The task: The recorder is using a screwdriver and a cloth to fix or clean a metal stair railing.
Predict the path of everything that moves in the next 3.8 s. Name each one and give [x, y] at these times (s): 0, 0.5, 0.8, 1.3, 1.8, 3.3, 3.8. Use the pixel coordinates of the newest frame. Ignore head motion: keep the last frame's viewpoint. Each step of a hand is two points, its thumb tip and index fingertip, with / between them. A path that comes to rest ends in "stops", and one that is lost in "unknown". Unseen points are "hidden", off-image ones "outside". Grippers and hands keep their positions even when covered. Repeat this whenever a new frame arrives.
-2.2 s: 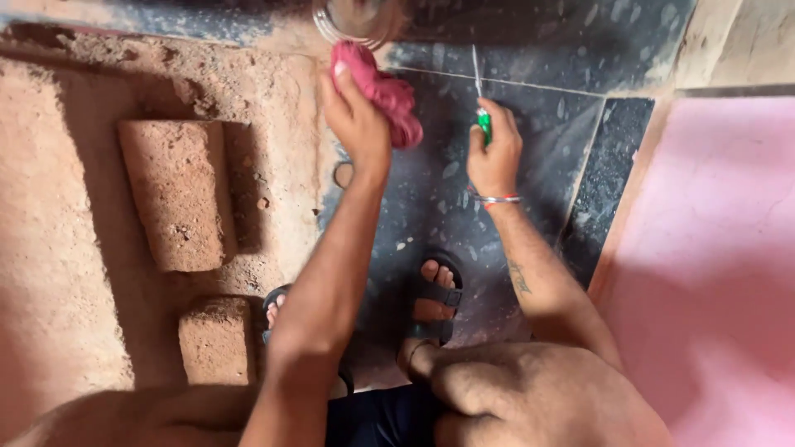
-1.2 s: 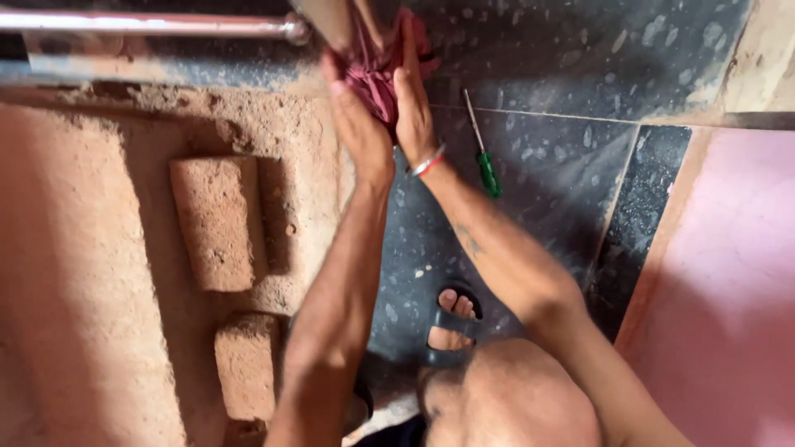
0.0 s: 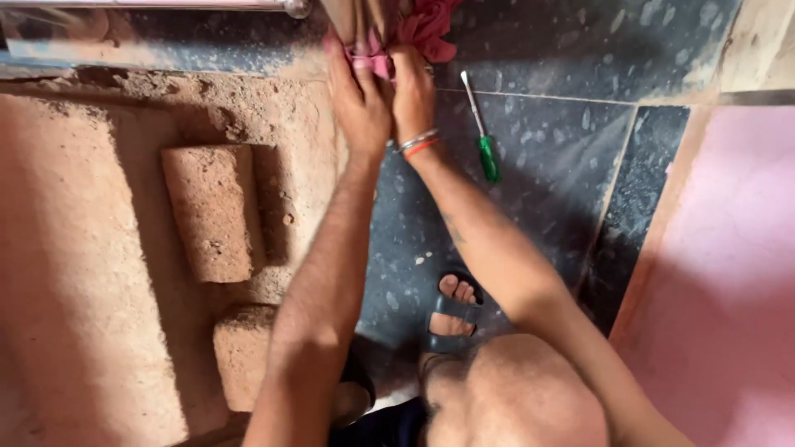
pink cloth: [397, 47] [386, 58] [411, 148] [385, 198] [423, 134] [457, 123] [443, 124]
green-handled screwdriver: [482, 134] [482, 134] [482, 134] [464, 117] [386, 94] [417, 85] [405, 96]
left hand: [357, 61]/[334, 34] [361, 77]/[336, 46] [392, 110]/[407, 102] [376, 161]/[400, 150] [398, 91]/[417, 85] [437, 69]/[449, 81] [422, 73]/[426, 81]
right hand: [384, 62]/[389, 49] [395, 73]/[393, 49] [425, 162]/[414, 133] [474, 116]/[476, 95] [418, 87]/[403, 68] [439, 85]/[437, 71] [408, 78]/[417, 73]

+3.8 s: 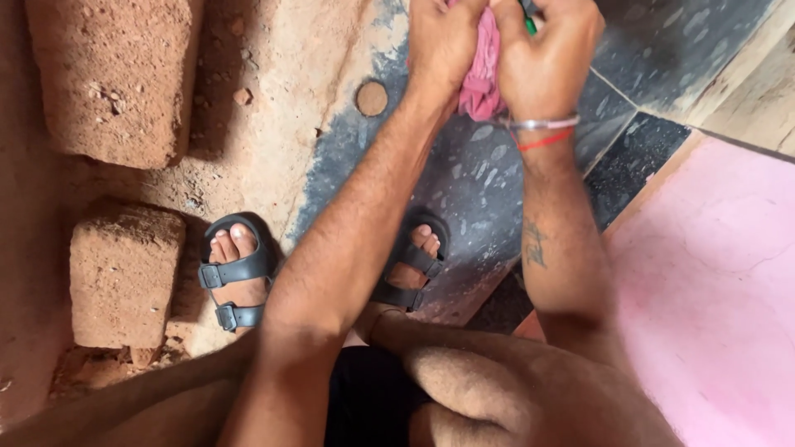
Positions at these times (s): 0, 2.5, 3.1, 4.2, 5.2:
pink cloth: [481, 68] hidden outside outside outside
green-handled screwdriver: [527, 20] [575, 25] [607, 79] hidden hidden
right hand: outside [566, 54]/[567, 43] [593, 84]/[599, 66] unknown

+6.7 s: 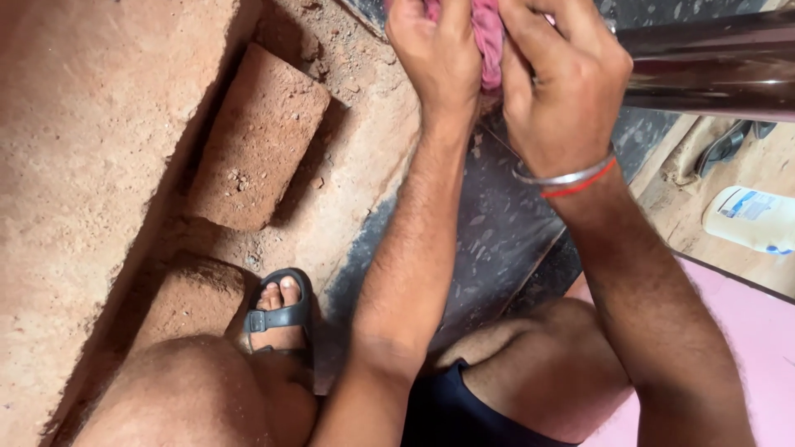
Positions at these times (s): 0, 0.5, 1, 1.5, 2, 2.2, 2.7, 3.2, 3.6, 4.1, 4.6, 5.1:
pink cloth: [486, 37] [480, 22] [478, 9] [559, 38] [563, 138] [567, 105] [564, 101] [557, 94] [547, 85] [546, 90] [548, 88] [534, 65]
green-handled screwdriver: hidden [520, 46] [542, 23] [723, 77] [605, 109] [591, 98] [592, 94] [618, 142] [582, 85] [575, 91] [576, 87] [648, 119]
left hand: outside outside outside outside/[524, 8] [536, 116]/[558, 121] [570, 96]/[585, 95] [560, 91]/[578, 95] [563, 87]/[580, 89] [551, 77]/[574, 89] [544, 82]/[568, 85] [544, 78]/[568, 84] [520, 30]/[515, 37]
right hand: [515, 46]/[504, 9] [506, 20]/outside [529, 21]/outside [697, 102]/[740, 29] [596, 136]/[604, 111] [593, 133]/[599, 111] [595, 129]/[601, 104] [595, 127]/[599, 101] [581, 117]/[585, 93] [575, 120]/[574, 97] [573, 117]/[573, 91] [640, 145]/[657, 115]

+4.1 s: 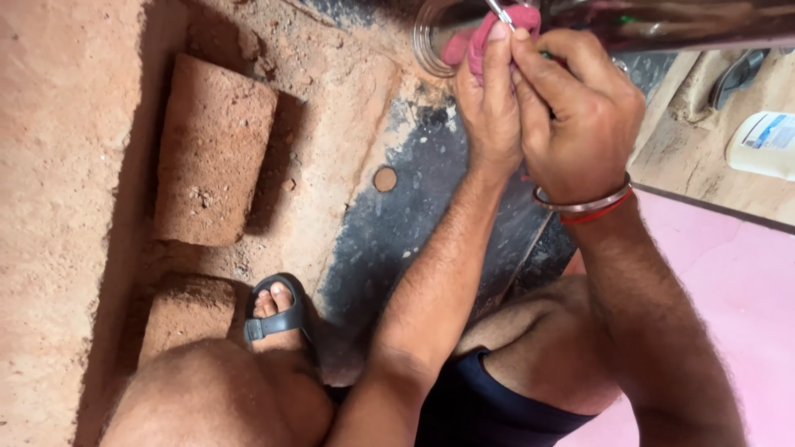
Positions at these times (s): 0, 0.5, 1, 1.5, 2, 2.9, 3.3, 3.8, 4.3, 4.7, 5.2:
pink cloth: [499, 37] [503, 34] [483, 9] [567, 172] outside outside outside outside outside outside hidden
green-handled screwdriver: [515, 34] [516, 29] [604, 54] [689, 57] [457, 7] outside outside outside outside hidden hidden
left hand: [495, 27]/[525, 27] [495, 23]/[526, 26] outside [573, 120]/[564, 121] outside outside outside outside outside outside unknown
right hand: [523, 69]/[515, 42] [520, 66]/[513, 35] [602, 88]/[612, 49] [659, 83]/[685, 17] [467, 33]/outside outside outside outside outside unknown

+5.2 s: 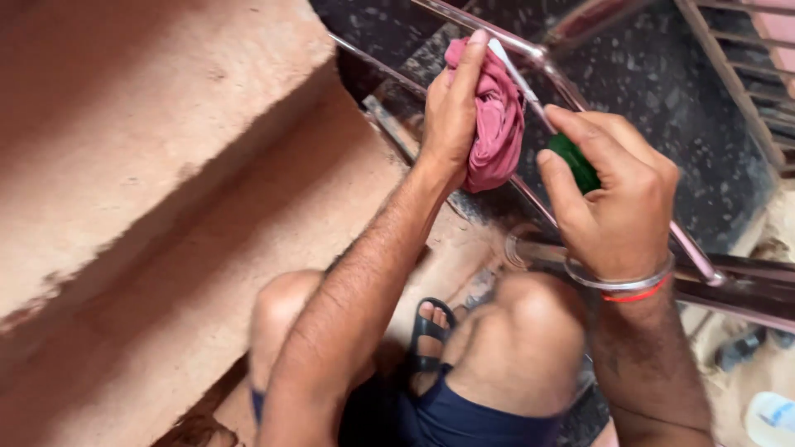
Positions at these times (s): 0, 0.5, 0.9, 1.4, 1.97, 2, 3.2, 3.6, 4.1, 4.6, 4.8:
pink cloth: [489, 118] [488, 132] [469, 141] [468, 156] [496, 147] [496, 146] [461, 110] [459, 105] [459, 97] [458, 96] [449, 96]
green-handled screwdriver: [549, 128] [544, 141] [519, 125] [525, 145] [515, 128] [514, 124] [450, 69] [441, 66] [440, 68] [440, 68] [437, 75]
left hand: [466, 50]/[494, 82] [450, 70]/[484, 90] [435, 77]/[468, 88] [459, 96]/[472, 112] [481, 91]/[507, 92] [481, 91]/[507, 92] [448, 60]/[467, 60] [448, 55]/[464, 61] [445, 48]/[460, 60] [439, 45]/[452, 60] [418, 43]/[439, 56]
right hand: [549, 160]/[555, 122] [534, 164]/[542, 127] [518, 150]/[526, 116] [523, 170]/[530, 137] [522, 161]/[517, 135] [520, 160]/[513, 133] [464, 108]/[450, 79] [463, 98]/[444, 71] [449, 92]/[435, 64] [448, 90]/[433, 61] [451, 99]/[436, 73]

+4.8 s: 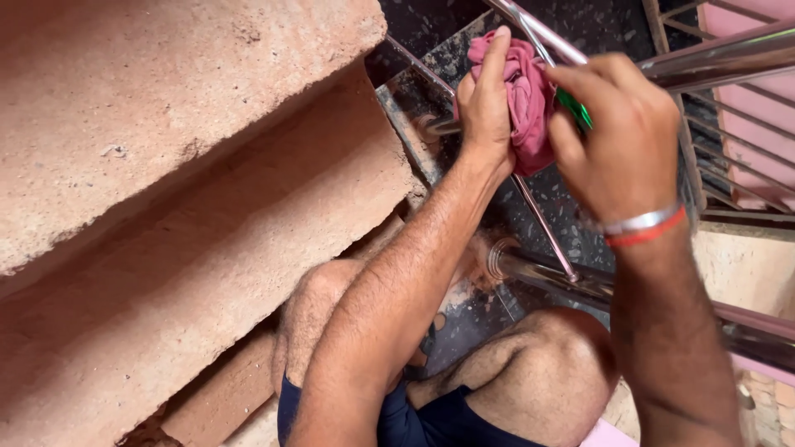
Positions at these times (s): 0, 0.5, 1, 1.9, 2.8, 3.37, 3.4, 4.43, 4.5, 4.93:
pink cloth: [522, 99] [529, 72] [618, 195] [501, 60] [497, 34] [498, 36] [498, 38] [496, 31] [493, 31] [462, 36]
green-handled screwdriver: [556, 81] [685, 151] [719, 114] outside outside outside outside outside outside hidden
left hand: [506, 32]/[521, 52] [511, 17]/[505, 43] [614, 101]/[598, 168] outside/[513, 30] outside/[511, 8] outside/[504, 3] outside/[501, 5] outside outside outside
right hand: [563, 112]/[558, 79] [659, 179]/[672, 151] [748, 131]/[731, 75] outside outside outside outside outside outside outside

